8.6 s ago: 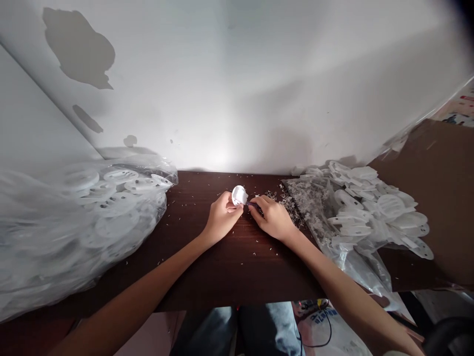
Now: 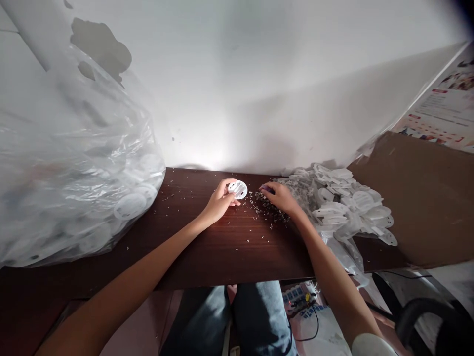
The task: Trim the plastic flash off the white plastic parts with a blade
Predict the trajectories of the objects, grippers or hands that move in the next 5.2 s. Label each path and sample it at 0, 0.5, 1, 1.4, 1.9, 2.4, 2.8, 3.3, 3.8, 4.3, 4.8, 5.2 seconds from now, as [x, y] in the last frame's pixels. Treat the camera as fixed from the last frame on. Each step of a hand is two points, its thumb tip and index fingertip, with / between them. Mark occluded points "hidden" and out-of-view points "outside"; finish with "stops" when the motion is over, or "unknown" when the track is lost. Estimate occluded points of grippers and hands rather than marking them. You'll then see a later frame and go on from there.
small purple-handled blade: [267, 190] [267, 192] [265, 183] [263, 185] [261, 187] [262, 186] [260, 192] [258, 192] [256, 194] [262, 187] [259, 193] [255, 195]
white oval plastic part: [237, 190] [241, 194] [239, 194] [245, 199] [247, 203] [247, 202] [247, 201] [246, 201] [246, 201] [245, 200] [245, 197] [242, 194]
left hand: [236, 193]/[237, 183] [239, 197]/[240, 186] [246, 198]/[243, 188] [248, 199]/[248, 195] [250, 199]/[251, 199] [243, 196]/[250, 198] [241, 194]/[249, 199] [240, 193]/[248, 199] [239, 193]/[248, 196] [239, 189]/[247, 196] [237, 186]/[246, 196] [243, 194]/[239, 200]
right hand: [262, 191]/[260, 192] [263, 193]/[261, 194] [260, 188]/[259, 186] [258, 191]/[258, 189] [258, 193]/[256, 191] [254, 190]/[255, 192] [252, 195]/[250, 193] [250, 197]/[247, 194] [249, 196]/[246, 194] [254, 189]/[249, 190] [249, 195]/[247, 194] [246, 195]/[245, 194]

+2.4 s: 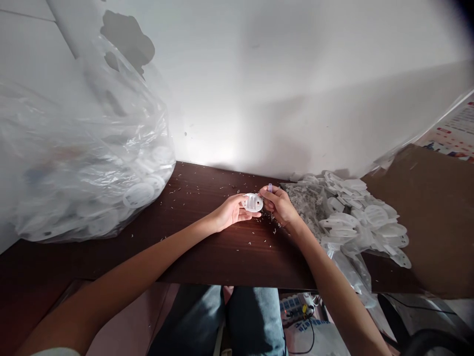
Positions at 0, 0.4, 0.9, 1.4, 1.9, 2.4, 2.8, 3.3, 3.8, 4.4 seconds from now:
small purple-handled blade: [270, 188] [267, 194] [265, 194] [262, 195] [269, 189] [265, 195] [262, 196] [260, 198] [260, 201] [255, 197]
white oval plastic part: [253, 203] [253, 202] [252, 201] [251, 201] [251, 200] [251, 198] [248, 193] [247, 193] [245, 197] [241, 188]
left hand: [249, 196]/[256, 199] [247, 194]/[254, 200] [246, 193]/[254, 199] [245, 193]/[254, 196] [245, 189]/[253, 197] [244, 185]/[251, 196] [250, 194]/[245, 200] [250, 197]/[246, 200] [247, 189]/[251, 193] [248, 194]/[244, 197]
right hand: [261, 191]/[262, 194] [259, 196]/[256, 194] [256, 198]/[253, 195] [255, 197]/[252, 194] [261, 190]/[255, 191] [256, 195]/[253, 195] [253, 196]/[251, 195] [249, 198]/[250, 197] [258, 201]/[253, 195] [253, 198]/[250, 196]

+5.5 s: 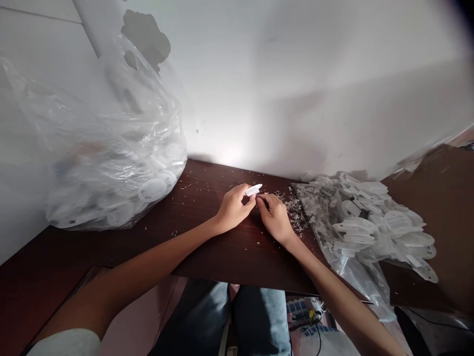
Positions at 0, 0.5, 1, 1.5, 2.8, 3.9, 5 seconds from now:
small purple-handled blade: [261, 199] [263, 200] [283, 190] [307, 188] [296, 193] [267, 196] [261, 198]
white oval plastic part: [253, 190] [253, 187] [252, 188] [270, 217] [273, 224] [251, 186] [251, 189]
left hand: [253, 195]/[252, 196] [255, 195]/[253, 195] [258, 193]/[254, 185] [264, 220]/[269, 222] [271, 225]/[274, 220] [258, 193]/[249, 178] [255, 195]/[253, 184]
right hand: [259, 199]/[254, 201] [259, 199]/[254, 202] [277, 188]/[271, 192] [321, 175]/[303, 193] [304, 181]/[294, 203] [265, 197]/[263, 199] [261, 199]/[257, 203]

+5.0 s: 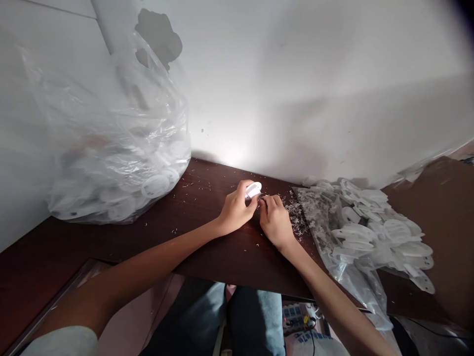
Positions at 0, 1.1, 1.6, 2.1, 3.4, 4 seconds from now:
small purple-handled blade: [262, 200] [307, 195] [309, 198] [303, 194] [264, 196] [263, 199]
white oval plastic part: [253, 190] [275, 227] [275, 228] [264, 199] [253, 188] [252, 191]
left hand: [256, 196]/[255, 185] [271, 230]/[277, 225] [268, 230]/[272, 231] [266, 208]/[266, 194] [259, 195]/[258, 193] [256, 196]/[250, 201]
right hand: [262, 201]/[258, 205] [318, 184]/[302, 205] [320, 187]/[303, 209] [313, 188]/[299, 195] [264, 198]/[261, 202] [262, 200]/[259, 204]

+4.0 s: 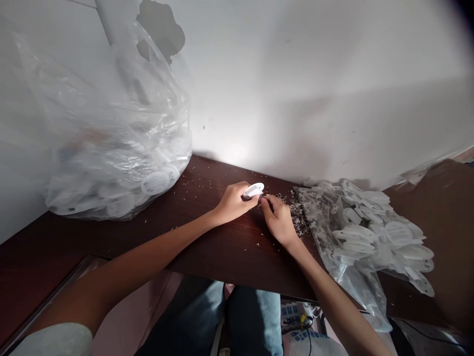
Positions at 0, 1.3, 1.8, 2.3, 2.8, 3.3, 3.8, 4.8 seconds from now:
small purple-handled blade: [264, 199] [266, 197] [266, 198] [301, 188] [293, 201] [290, 193] [288, 197] [281, 199]
white oval plastic part: [253, 190] [254, 187] [257, 191] [251, 183] [251, 186] [264, 211] [263, 206] [260, 201]
left hand: [257, 195]/[251, 200] [262, 195]/[259, 195] [260, 197]/[256, 201] [259, 185]/[257, 182] [260, 190]/[252, 184] [260, 213]/[266, 212] [259, 209]/[262, 208] [254, 203]/[261, 204]
right hand: [263, 199]/[259, 204] [267, 200]/[262, 203] [266, 202]/[262, 206] [293, 188]/[295, 196] [290, 205]/[290, 207] [284, 197]/[287, 198] [285, 199]/[283, 198] [278, 201]/[276, 202]

